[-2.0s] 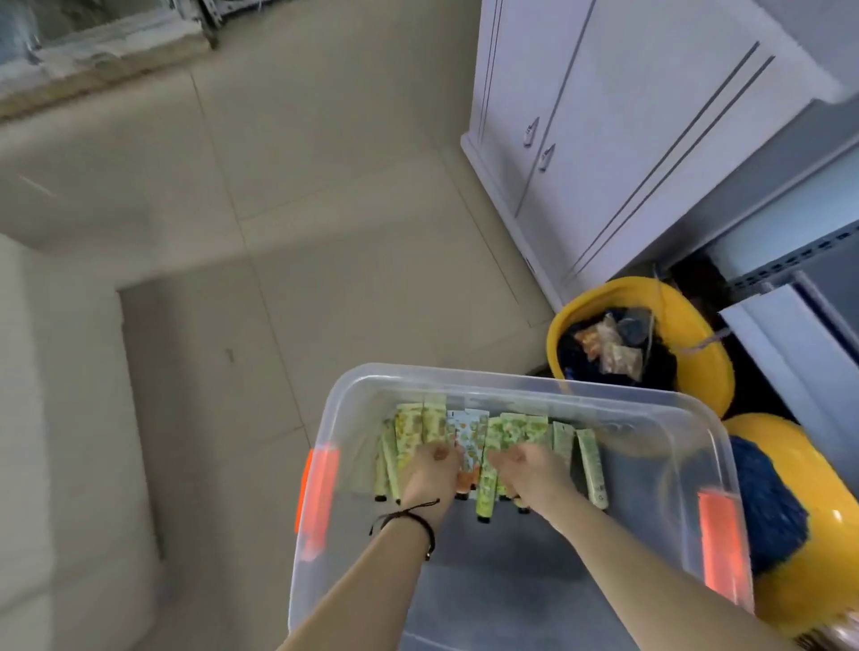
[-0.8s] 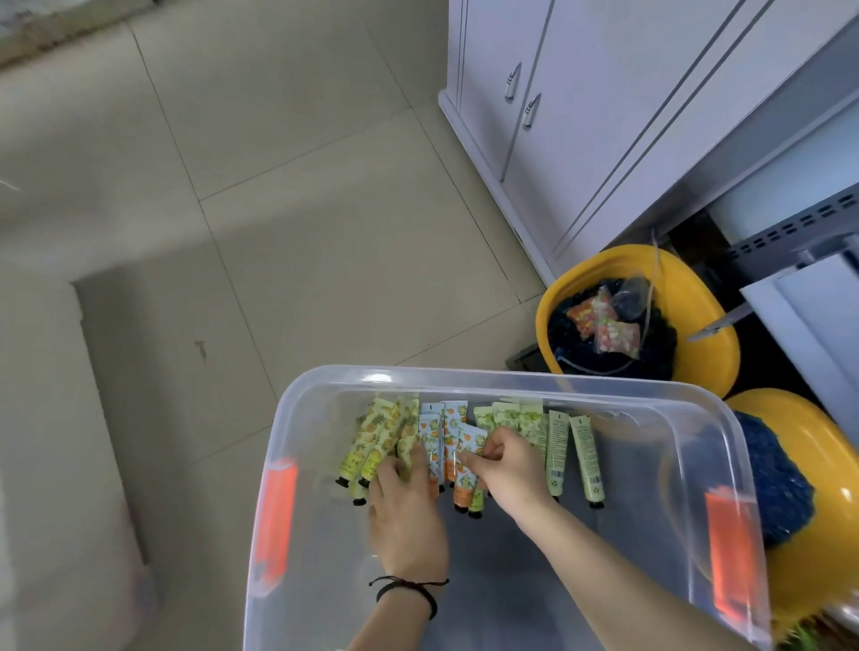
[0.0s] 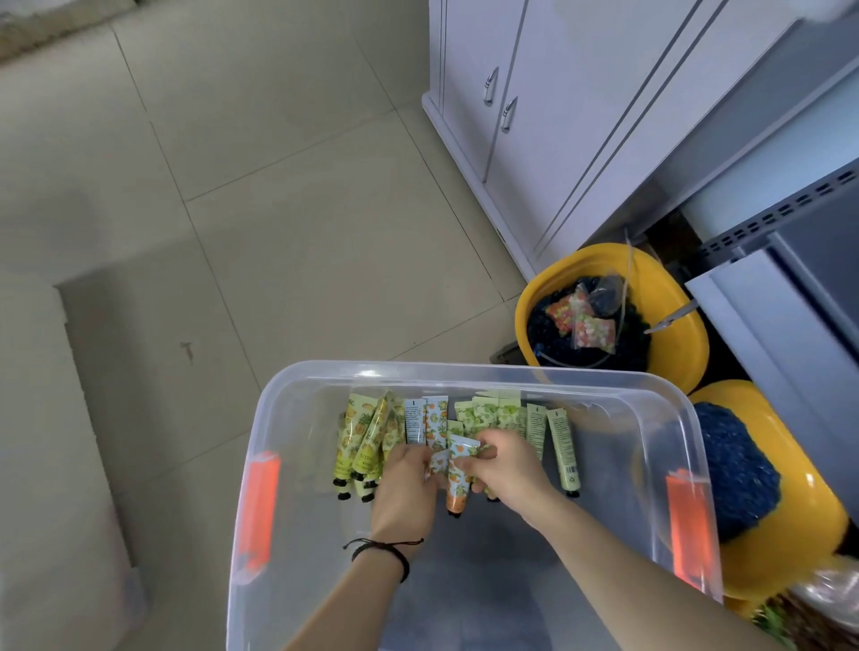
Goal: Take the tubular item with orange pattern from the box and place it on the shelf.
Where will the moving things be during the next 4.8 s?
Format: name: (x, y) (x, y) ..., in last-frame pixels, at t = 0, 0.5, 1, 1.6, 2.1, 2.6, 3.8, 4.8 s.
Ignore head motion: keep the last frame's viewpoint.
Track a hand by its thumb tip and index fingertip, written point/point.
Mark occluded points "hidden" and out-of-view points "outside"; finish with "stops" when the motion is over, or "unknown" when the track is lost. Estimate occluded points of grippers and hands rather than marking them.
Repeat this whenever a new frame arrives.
orange-patterned tube: (438, 463) (385, 445) hidden hidden hidden hidden hidden hidden
left hand: (434, 470)/(437, 457) (386, 433)/(389, 409) unknown
right hand: (456, 458)/(466, 446) (458, 433)/(468, 425) unknown

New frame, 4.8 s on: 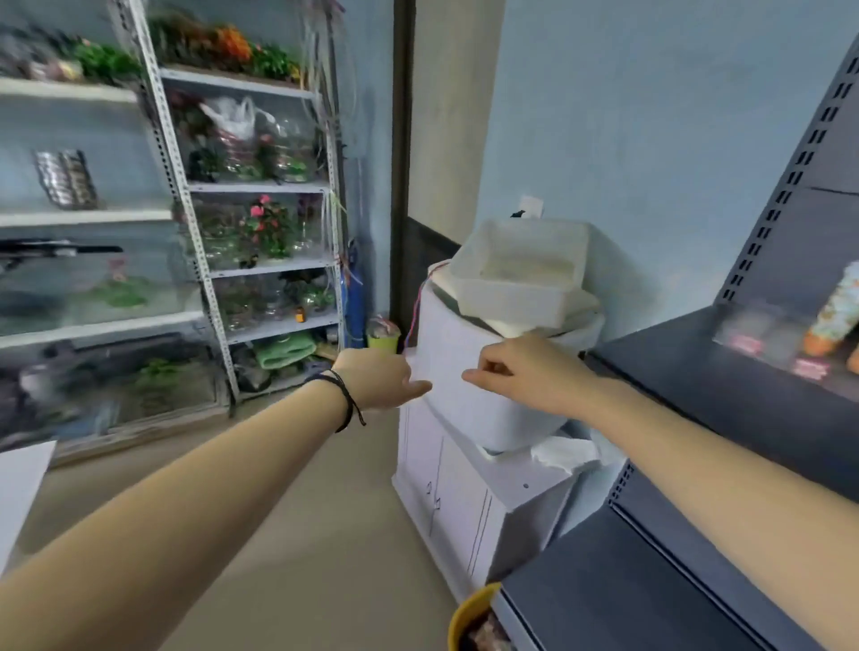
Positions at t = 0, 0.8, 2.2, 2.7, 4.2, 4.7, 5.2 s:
orange-patterned tube: hidden hidden hidden hidden outside (355, 491) (526, 256)
orange-patterned tube: hidden outside outside outside outside (404, 486) (609, 239)
left hand: (434, 377)/(392, 392) outside outside outside outside (367, 471)/(372, 466) (537, 218)/(540, 209)
right hand: (461, 369)/(494, 386) outside outside outside outside (405, 469)/(404, 464) (609, 211)/(611, 193)

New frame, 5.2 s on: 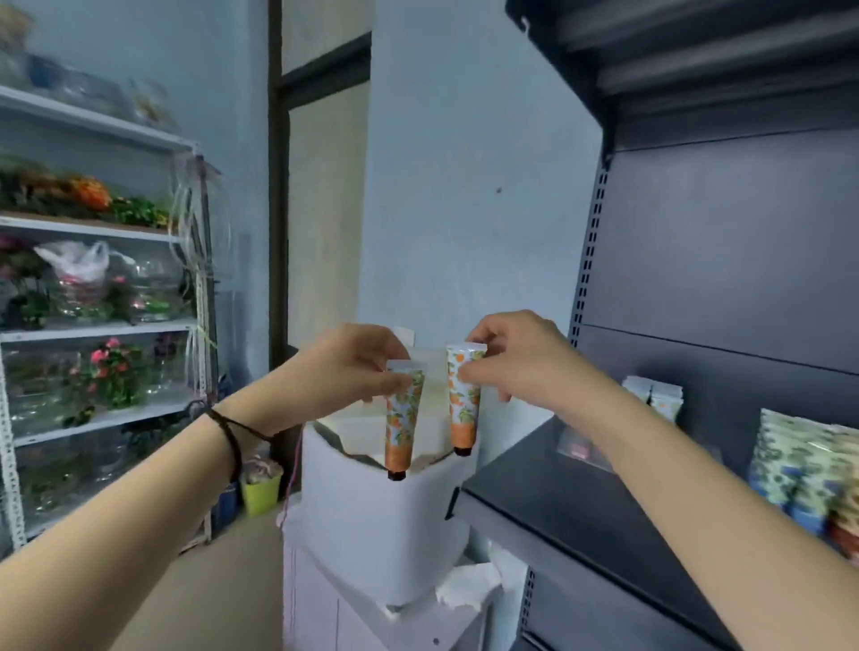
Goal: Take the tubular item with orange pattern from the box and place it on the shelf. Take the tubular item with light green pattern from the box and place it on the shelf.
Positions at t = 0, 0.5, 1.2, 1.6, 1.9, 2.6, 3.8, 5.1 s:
orange-patterned tube: (401, 419) (642, 379) (640, 424) stops
orange-patterned tube: (464, 399) (695, 374) (674, 428) stops
left hand: (408, 380)/(409, 371) (642, 349)/(636, 339) (638, 394)/(634, 392) (638, 395)/(638, 389) (626, 383)/(626, 375) (473, 560)/(427, 571) outside outside
right hand: (462, 372)/(461, 358) (681, 356)/(687, 340) (677, 408)/(674, 400) (666, 415)/(665, 403) (677, 394)/(684, 390) (496, 509)/(557, 541) outside outside

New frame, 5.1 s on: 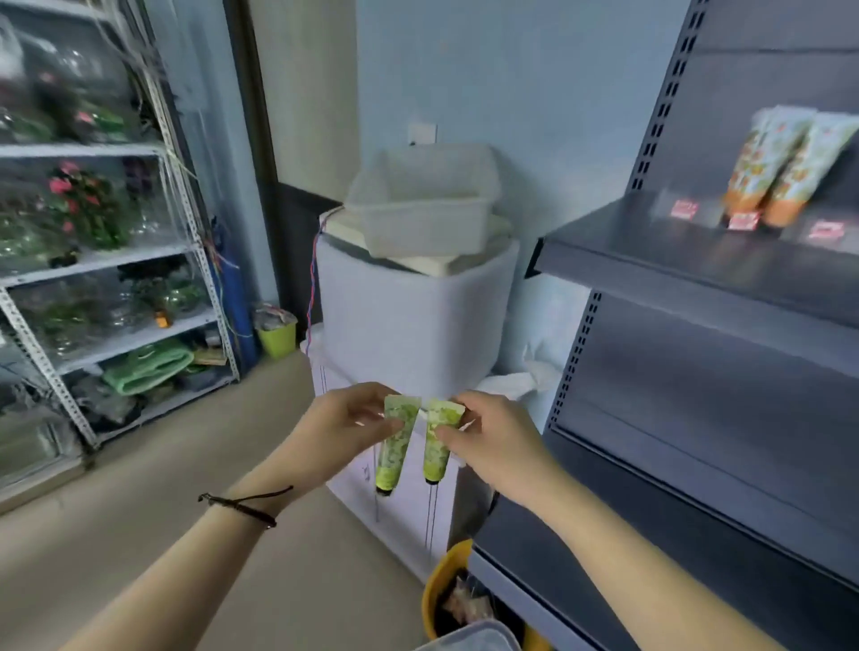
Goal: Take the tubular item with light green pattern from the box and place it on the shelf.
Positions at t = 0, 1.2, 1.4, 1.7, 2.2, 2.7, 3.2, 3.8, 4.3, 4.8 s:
light green patterned tube: (395, 444) outside outside outside outside outside stops
light green patterned tube: (439, 440) outside outside outside outside outside stops
left hand: (400, 423)/(407, 415) outside outside outside outside (854, 119)/(857, 115) outside (620, 104)/(533, 151) (378, 624)/(352, 586) outside
right hand: (440, 427)/(442, 432) outside outside outside outside outside outside (704, 21)/(731, 97) (428, 605)/(436, 575) outside

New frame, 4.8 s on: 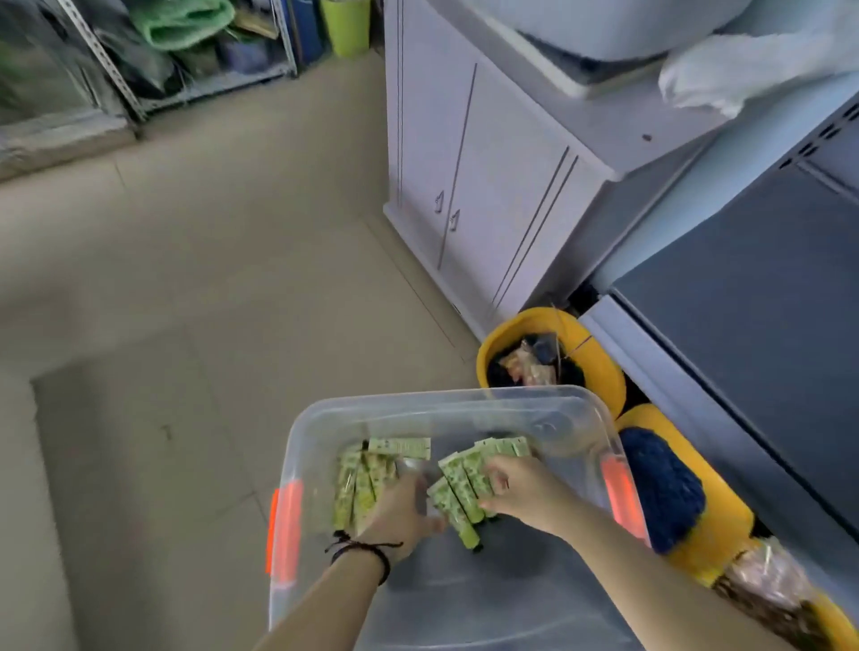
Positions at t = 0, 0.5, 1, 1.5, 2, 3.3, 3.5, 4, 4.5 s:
light green patterned tube: (455, 514) (461, 520) (455, 489) outside hidden hidden hidden hidden hidden
left hand: (446, 518)/(426, 481) (450, 512)/(440, 485) (450, 477)/(444, 467) outside unknown
right hand: (478, 500)/(481, 477) (457, 485)/(454, 445) (456, 454)/(466, 449) outside unknown

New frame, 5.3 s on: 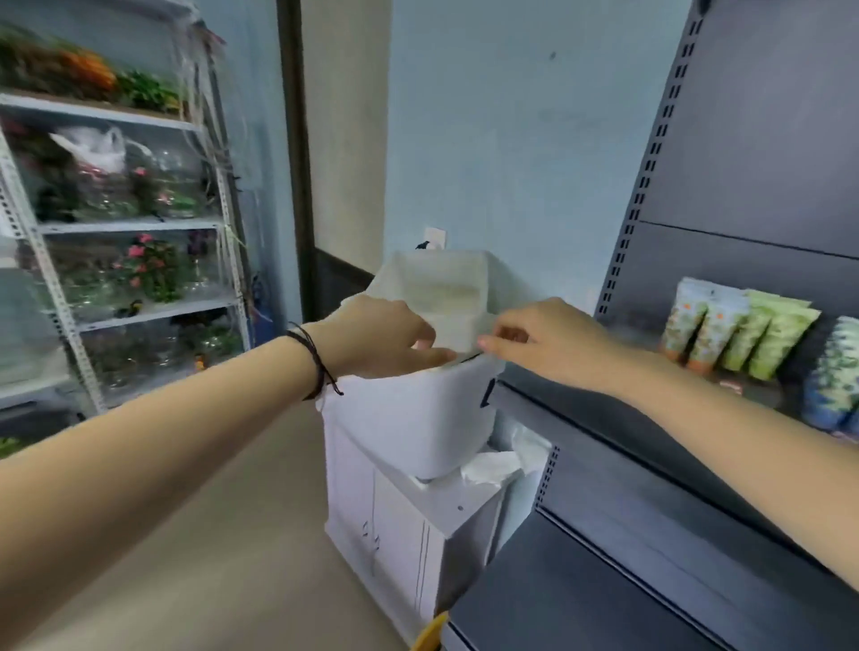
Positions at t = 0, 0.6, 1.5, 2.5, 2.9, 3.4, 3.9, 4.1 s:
light green patterned tube: hidden outside outside outside outside outside (308, 510) (325, 411)
light green patterned tube: hidden outside outside outside outside outside (343, 501) (355, 404)
left hand: (456, 351)/(419, 354) outside outside outside outside outside (326, 480)/(330, 473) (353, 375)/(358, 369)
right hand: (476, 338)/(499, 356) outside outside outside outside outside (357, 480)/(362, 483) (378, 363)/(387, 370)

